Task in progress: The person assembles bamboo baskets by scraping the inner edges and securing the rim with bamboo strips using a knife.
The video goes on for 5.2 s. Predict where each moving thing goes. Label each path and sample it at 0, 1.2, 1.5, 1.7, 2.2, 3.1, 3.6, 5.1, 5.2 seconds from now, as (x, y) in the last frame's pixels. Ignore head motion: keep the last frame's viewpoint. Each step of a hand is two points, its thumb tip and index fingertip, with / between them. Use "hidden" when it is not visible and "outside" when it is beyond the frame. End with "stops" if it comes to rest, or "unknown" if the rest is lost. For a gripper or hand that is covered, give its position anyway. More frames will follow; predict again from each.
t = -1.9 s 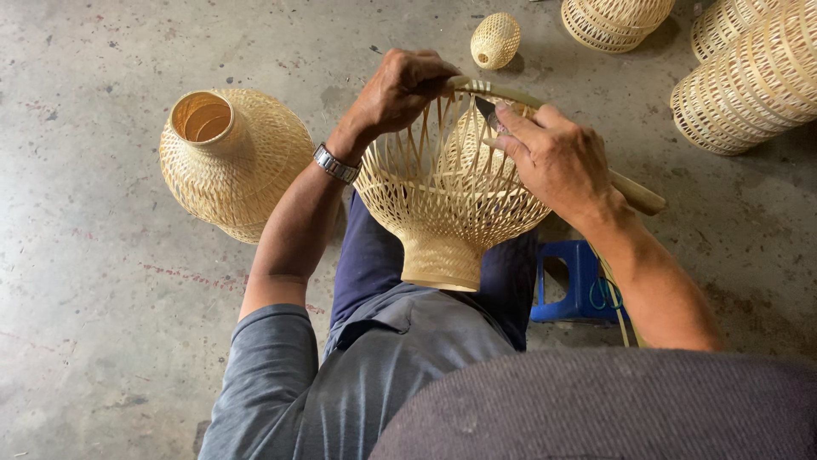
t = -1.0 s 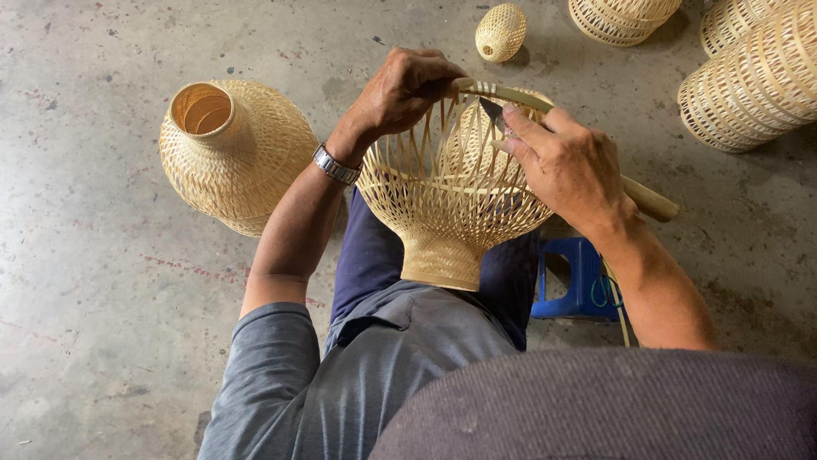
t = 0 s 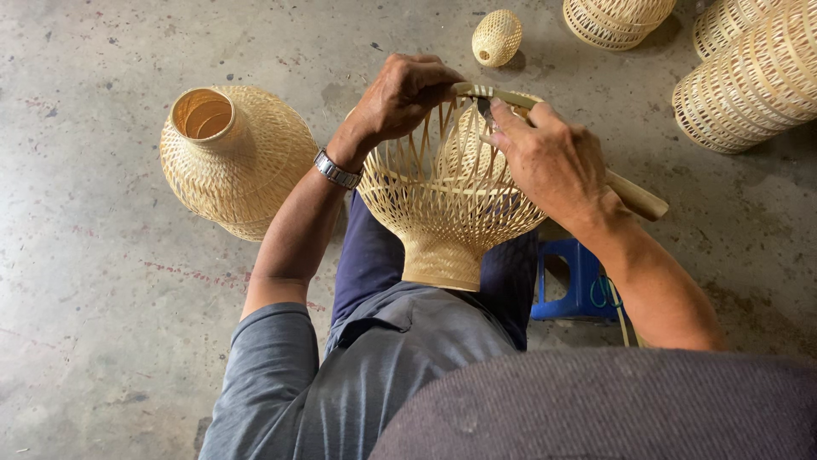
open-weave bamboo basket with wide rim: (449, 185) (462, 160) (484, 106) (497, 95) (486, 111) (480, 117) (479, 122) stops
knife with long wooden handle: (564, 153) (520, 136) (612, 197) (591, 194) (593, 183) (587, 188) (584, 193) (566, 203) (563, 203)
left hand: (456, 89)/(465, 81) (419, 84)/(424, 72) (384, 92)/(389, 70) (388, 112)/(393, 84) (387, 125)/(389, 85) (387, 122)/(392, 85) (393, 119)/(394, 87) (385, 126)/(383, 91) (380, 123)/(375, 89)
right hand: (490, 141)/(495, 103) (495, 128)/(506, 126) (592, 163)/(597, 170) (571, 168)/(573, 175) (568, 151)/(581, 185) (560, 159)/(568, 188) (559, 164)/(563, 183) (545, 176)/(546, 201) (540, 177)/(544, 206)

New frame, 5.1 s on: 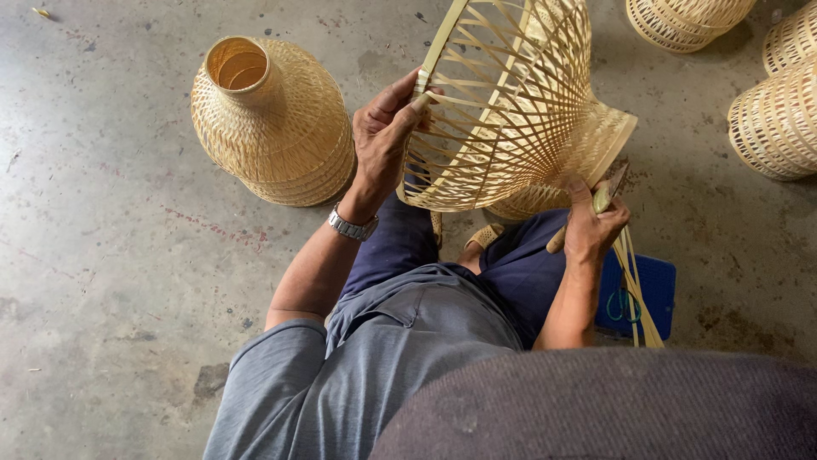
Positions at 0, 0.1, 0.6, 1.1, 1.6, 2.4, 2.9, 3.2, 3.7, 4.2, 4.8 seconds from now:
open-weave bamboo basket with wide rim: (508, 112) (510, 107) (494, 111) (495, 121) (493, 123) (495, 123) (507, 118) (509, 109) (508, 117) (516, 129) (510, 130)
knife with long wooden handle: (594, 207) (590, 206) (570, 216) (569, 224) (569, 225) (595, 226) (526, 188) (542, 190) (592, 218) (591, 220) (587, 223)
left hand: (418, 103)/(421, 68) (414, 100)/(413, 64) (399, 102)/(399, 82) (407, 107)/(409, 91) (406, 106)/(413, 92) (416, 103)/(426, 85) (445, 110)/(455, 89) (457, 115)/(466, 90) (454, 116)/(460, 87) (443, 110)/(448, 82) (440, 108)/(441, 82)
right hand: (575, 176)/(573, 202) (571, 177)/(570, 207) (549, 186)/(551, 200) (550, 195)/(552, 196) (548, 199)/(550, 210) (564, 193)/(588, 176) (498, 178)/(500, 124) (500, 167)/(529, 132) (574, 190)/(577, 191) (577, 198)/(584, 199) (572, 204)/(581, 203)

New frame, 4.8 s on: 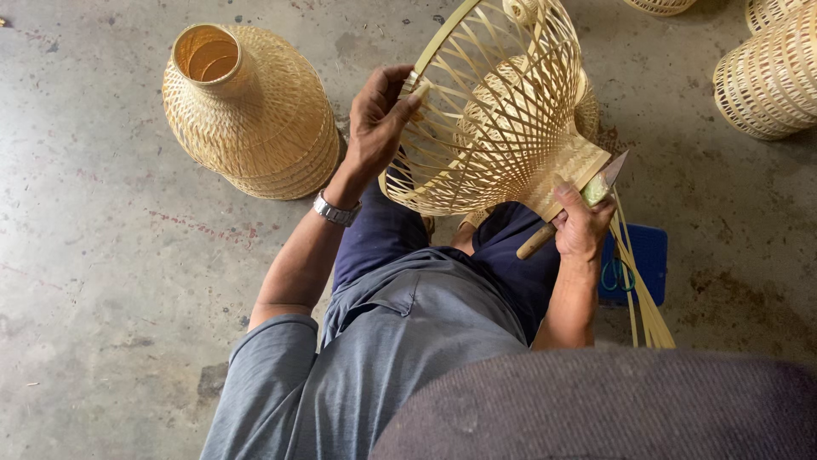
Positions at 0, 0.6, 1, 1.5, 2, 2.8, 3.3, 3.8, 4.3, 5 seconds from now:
open-weave bamboo basket with wide rim: (492, 115) (506, 115) (504, 116) (498, 104) (488, 107) (485, 102) (477, 109) (481, 102) (475, 104) (478, 113)
knife with long wooden handle: (577, 204) (585, 209) (583, 209) (584, 185) (531, 131) (526, 122) stops
left hand: (418, 97)/(417, 70) (422, 107)/(427, 68) (422, 103)/(426, 75) (449, 74)/(459, 48) (470, 60)/(480, 35) (464, 40)/(479, 29) (464, 47)/(477, 38) (465, 48)/(478, 37) (462, 52)/(477, 38) (467, 56)/(479, 43)
right hand: (561, 186)/(569, 185) (570, 192)/(575, 193) (565, 191)/(571, 197) (554, 156)/(558, 154) (489, 108)/(505, 101) (480, 100)/(499, 106) (482, 110)/(502, 120) (479, 109)/(500, 118) (476, 112)/(497, 122) (489, 106)/(508, 128)

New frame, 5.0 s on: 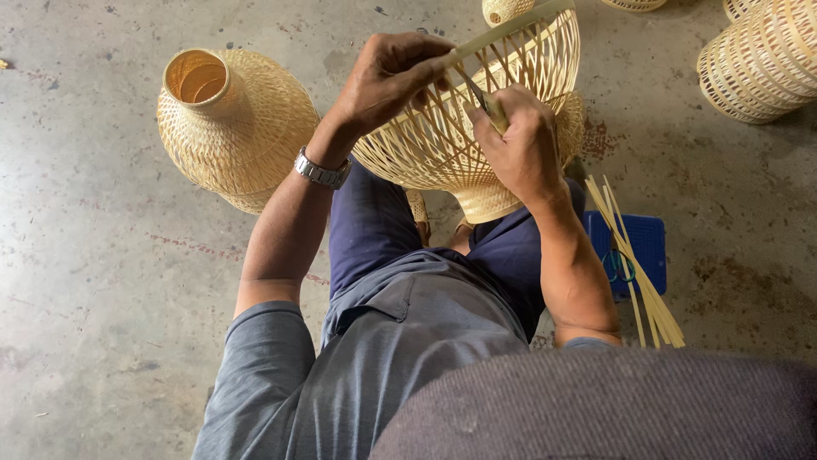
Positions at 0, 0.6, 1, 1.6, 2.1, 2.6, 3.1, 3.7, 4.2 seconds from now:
open-weave bamboo basket with wide rim: (462, 118) (462, 125) (458, 159) (447, 164) (439, 159) (439, 147) (445, 152) (447, 130) (456, 123)
knife with long wooden handle: (511, 128) (513, 132) (549, 145) (566, 140) (577, 128) (572, 122) (558, 120) (561, 116) (572, 112)
left hand: (446, 63)/(458, 49) (438, 70)/(452, 49) (420, 103)/(445, 73) (421, 85)/(429, 81) (427, 69)/(437, 66) (428, 65)/(436, 63) (420, 66)/(431, 53) (423, 53)/(439, 32) (423, 42)/(425, 26)
right hand: (473, 110)/(493, 130) (475, 113)/(495, 133) (531, 126)/(530, 92) (493, 139)/(496, 95) (496, 123)/(498, 74) (492, 121)/(493, 75) (484, 124)/(487, 64) (487, 113)/(499, 50) (498, 103)/(510, 42)

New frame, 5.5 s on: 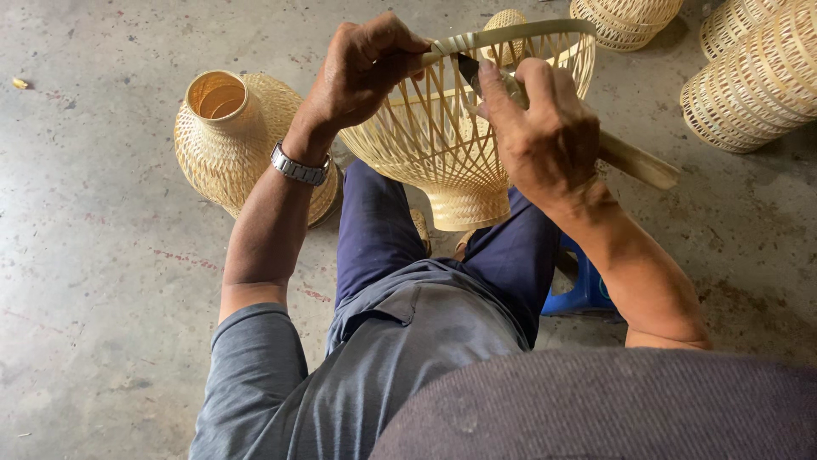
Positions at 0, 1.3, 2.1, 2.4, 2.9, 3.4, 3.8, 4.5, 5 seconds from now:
open-weave bamboo basket with wide rim: (460, 128) (462, 116) (458, 117) (465, 103) (468, 103) (464, 120) (478, 134) (489, 164) (505, 137)
knife with long wooden handle: (558, 120) (554, 105) (575, 91) (581, 88) (570, 90) (582, 88) (591, 98) (610, 127) (610, 126)
left hand: (421, 57)/(423, 51) (423, 47)/(427, 42) (420, 42)/(425, 36) (421, 40)/(427, 32) (425, 40)/(430, 34) (421, 43)/(428, 36) (442, 65)/(449, 57) (475, 93)/(477, 89) (488, 86)/(487, 80)
right hand: (482, 102)/(485, 62) (484, 87)/(486, 53) (486, 81)/(484, 41) (506, 54)/(494, 34) (488, 72)/(486, 36) (488, 74)/(487, 40) (493, 103)/(511, 35) (523, 129)/(558, 58) (528, 123)/(564, 51)

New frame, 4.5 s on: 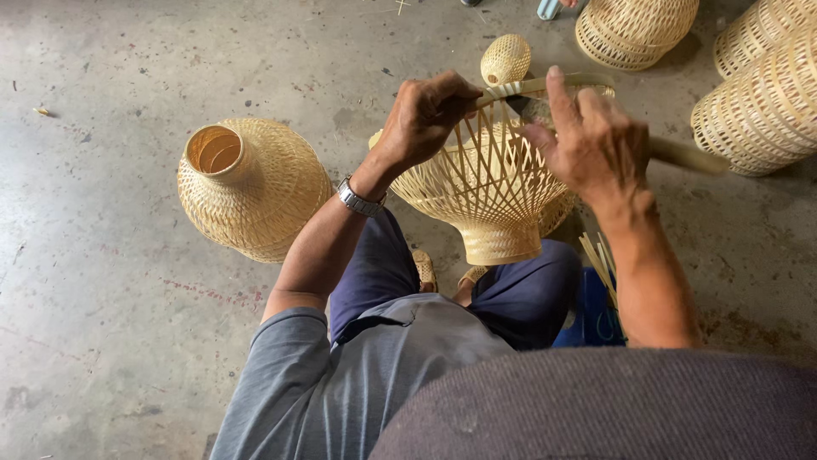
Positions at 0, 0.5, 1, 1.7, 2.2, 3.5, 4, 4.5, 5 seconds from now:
open-weave bamboo basket with wide rim: (488, 171) (502, 145) (503, 150) (492, 96) (503, 120) (501, 136) (497, 139) (495, 139) (493, 148)
knife with long wooden handle: (604, 134) (604, 132) (585, 176) (573, 204) (590, 203) (588, 218) (583, 222) (581, 222) (578, 228)
left hand: (473, 103)/(475, 100) (485, 97)/(484, 92) (491, 102)/(490, 96) (412, 81)/(410, 70) (410, 109)/(418, 100) (417, 122)/(430, 102) (421, 126)/(428, 110) (421, 127)/(426, 105) (419, 138)/(428, 122)
right hand: (520, 137)/(552, 69) (525, 131)/(558, 62) (529, 143)/(561, 102) (568, 175)/(563, 189) (569, 181)/(578, 194) (569, 200)/(577, 200) (564, 204)/(572, 197) (564, 206)/(569, 197) (561, 211)/(567, 204)

